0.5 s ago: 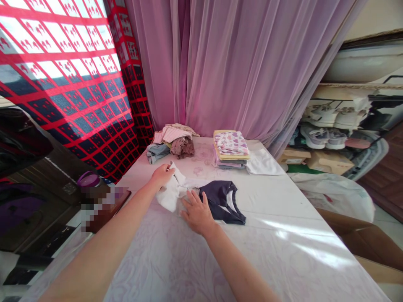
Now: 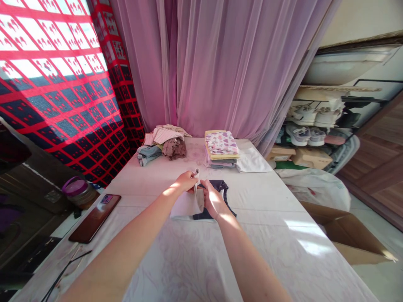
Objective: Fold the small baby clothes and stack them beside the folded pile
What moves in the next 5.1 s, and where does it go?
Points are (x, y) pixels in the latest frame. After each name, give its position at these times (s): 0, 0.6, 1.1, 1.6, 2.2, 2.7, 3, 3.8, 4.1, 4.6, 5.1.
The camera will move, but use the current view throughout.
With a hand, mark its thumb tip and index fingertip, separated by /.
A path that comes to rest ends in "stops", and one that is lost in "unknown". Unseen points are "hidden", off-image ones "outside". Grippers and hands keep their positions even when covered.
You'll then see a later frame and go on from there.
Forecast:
white and navy baby shirt: (198, 202) (208, 198) (210, 200) (212, 200) (206, 201) (208, 204) (208, 203) (206, 202) (206, 202) stops
left hand: (199, 180)/(197, 178) (196, 181)/(198, 177) (197, 198)/(196, 188) (203, 192)/(199, 182) (204, 194)/(202, 184) (194, 182)/(195, 182) (198, 184)/(199, 182) (204, 195)/(202, 185) (204, 194)/(200, 184) (199, 205)/(198, 193) (191, 209)/(193, 196)
right hand: (204, 179)/(196, 180) (217, 187)/(215, 189) (224, 192)/(222, 187) (225, 193)/(225, 184) (208, 193)/(210, 184) stops

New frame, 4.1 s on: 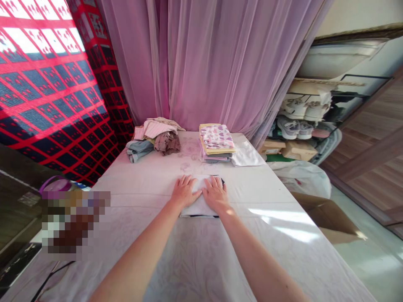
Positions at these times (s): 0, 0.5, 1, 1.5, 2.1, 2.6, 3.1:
left hand: (200, 190)/(196, 179) (195, 201)/(194, 189) (187, 206)/(188, 192) (184, 202)/(181, 193) (182, 192)/(179, 191) (183, 194)/(180, 198) (183, 194)/(180, 198)

